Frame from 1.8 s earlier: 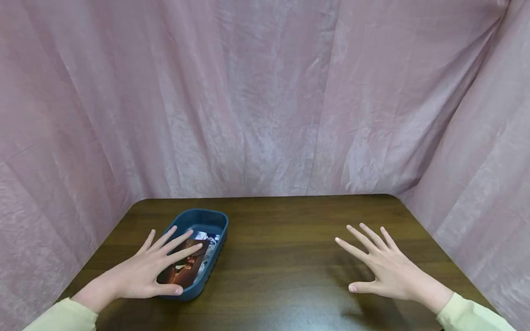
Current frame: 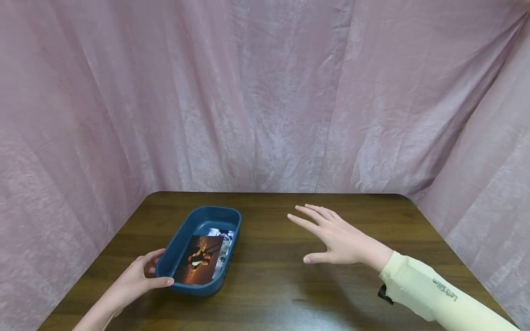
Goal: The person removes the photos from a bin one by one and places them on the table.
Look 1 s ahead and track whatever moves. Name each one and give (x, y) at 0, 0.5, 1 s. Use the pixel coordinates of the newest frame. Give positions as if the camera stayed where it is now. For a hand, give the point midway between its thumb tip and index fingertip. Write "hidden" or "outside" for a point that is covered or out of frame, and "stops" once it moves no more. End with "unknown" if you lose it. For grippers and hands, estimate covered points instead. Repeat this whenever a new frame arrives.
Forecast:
blue plastic bin: (200, 250) (210, 247) (218, 248)
left hand: (167, 262) (180, 259) (189, 261)
right hand: (294, 237) (258, 226) (221, 203)

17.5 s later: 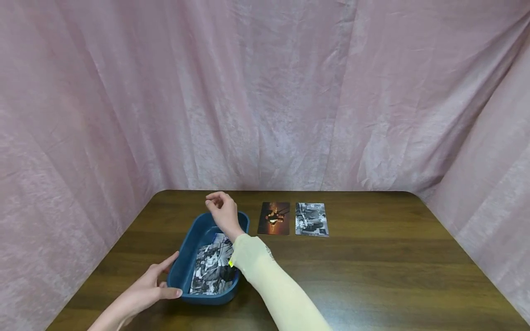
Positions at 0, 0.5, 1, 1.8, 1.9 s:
right hand: (205, 199) (201, 249) (203, 256) (214, 244) (214, 243)

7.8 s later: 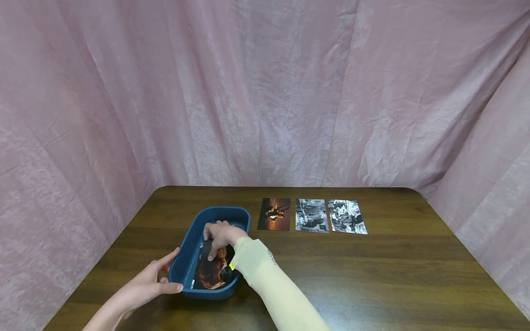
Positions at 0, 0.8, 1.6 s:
right hand: (206, 249) (203, 234) (218, 237)

